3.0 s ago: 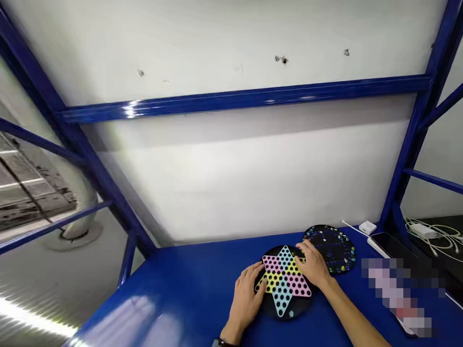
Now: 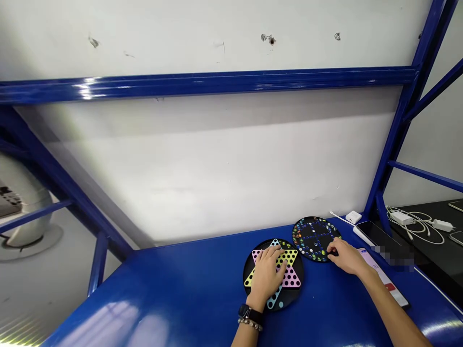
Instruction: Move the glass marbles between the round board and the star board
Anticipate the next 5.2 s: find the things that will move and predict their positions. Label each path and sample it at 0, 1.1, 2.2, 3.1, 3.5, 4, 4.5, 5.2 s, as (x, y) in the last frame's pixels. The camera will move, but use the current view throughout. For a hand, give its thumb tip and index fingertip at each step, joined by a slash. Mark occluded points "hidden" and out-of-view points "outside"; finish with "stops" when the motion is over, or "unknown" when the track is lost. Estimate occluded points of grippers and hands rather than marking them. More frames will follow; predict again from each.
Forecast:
right hand: (331, 255)/(329, 254) (324, 236)/(323, 237) (336, 233)/(337, 234) (297, 241)/(294, 239) (292, 243)/(288, 240) (324, 224)/(322, 223) (291, 241)/(289, 243) (315, 235)/(307, 231)

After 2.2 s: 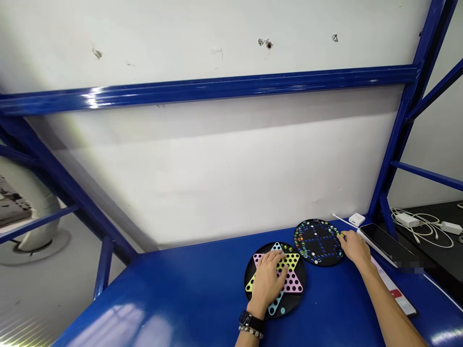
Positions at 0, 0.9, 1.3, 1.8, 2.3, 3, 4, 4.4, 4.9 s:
right hand: (340, 235)/(341, 237) (300, 244)/(296, 242) (294, 246)/(290, 243) (327, 226)/(325, 225) (293, 245)/(291, 246) (318, 238)/(310, 234) (306, 247)/(298, 245) (304, 246)/(300, 246) (295, 261)/(297, 260)

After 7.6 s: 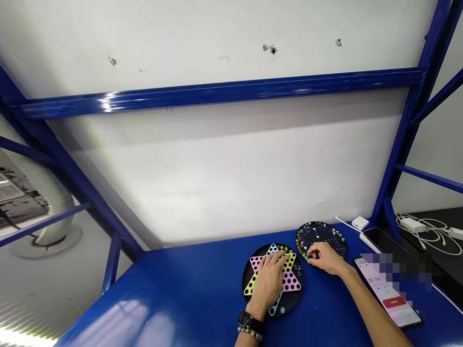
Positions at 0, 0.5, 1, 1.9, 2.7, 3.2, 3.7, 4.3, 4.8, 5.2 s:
right hand: (309, 259)/(308, 258) (308, 256)/(311, 259) (314, 242)/(313, 245) (336, 262)/(339, 259) (299, 267)/(297, 268) (317, 228)/(314, 223) (303, 237)/(302, 238) (295, 266)/(294, 270) (337, 236)/(336, 227) (313, 249)/(313, 246)

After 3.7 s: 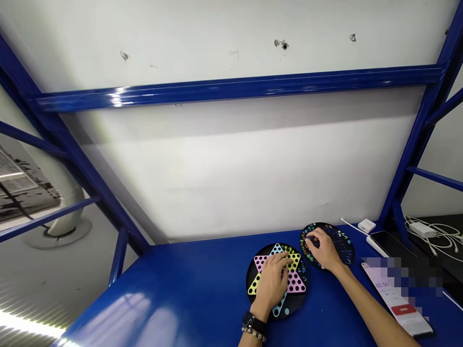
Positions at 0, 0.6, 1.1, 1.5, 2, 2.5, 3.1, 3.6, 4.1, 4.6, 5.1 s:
right hand: (308, 238)/(307, 239) (299, 267)/(299, 271) (343, 238)/(341, 229) (318, 250)/(318, 247) (310, 268)/(306, 268) (300, 267)/(300, 269) (337, 235)/(336, 230) (338, 235)/(337, 234) (337, 236)/(336, 235) (338, 227)/(339, 228) (345, 224)/(345, 230)

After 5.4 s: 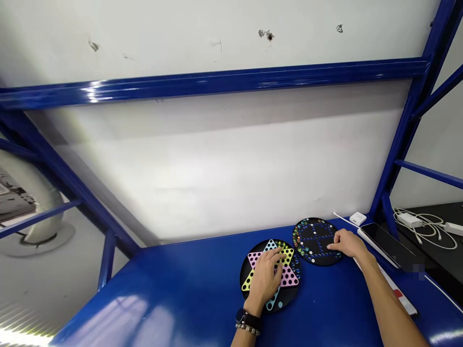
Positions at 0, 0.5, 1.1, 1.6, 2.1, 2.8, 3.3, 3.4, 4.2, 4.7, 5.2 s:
left hand: (280, 263)/(287, 258) (280, 263)/(287, 258) (280, 263)/(288, 258) (277, 261)/(284, 255) (277, 260)/(283, 253) (261, 249)/(263, 245) (261, 248)/(264, 246) (261, 248)/(265, 246) (261, 249)/(265, 249) stops
right hand: (329, 245)/(338, 246) (343, 217)/(338, 223) (333, 229)/(332, 223) (288, 292)/(285, 292) (283, 302)/(282, 292) (268, 306)/(275, 307) (323, 223)/(322, 221) (323, 223)/(323, 221) (317, 215)/(316, 218) (310, 223)/(308, 223) (283, 265)/(286, 273)

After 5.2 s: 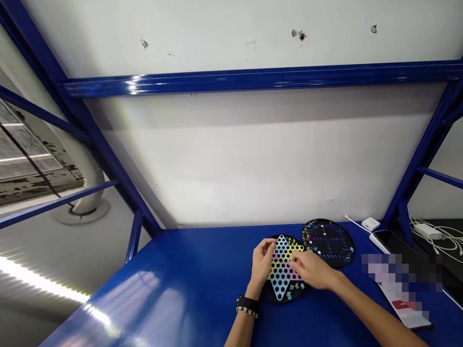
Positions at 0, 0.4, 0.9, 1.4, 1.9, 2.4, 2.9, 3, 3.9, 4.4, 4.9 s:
left hand: (274, 242)/(277, 243) (275, 242)/(278, 243) (275, 243)/(277, 243) (276, 243)/(278, 244) (277, 243)/(279, 244) (278, 244)/(279, 245) (278, 244)/(280, 245) (278, 244)/(279, 245) (265, 238)/(266, 238) stops
right hand: (293, 259)/(295, 267) (283, 292)/(285, 288) (281, 311)/(283, 291) (313, 277)/(308, 263) (346, 252)/(344, 253) (336, 251)/(333, 250) (316, 249)/(312, 248) (315, 249)/(311, 248) (269, 290)/(267, 284) (274, 294)/(269, 293) (279, 279)/(274, 273)

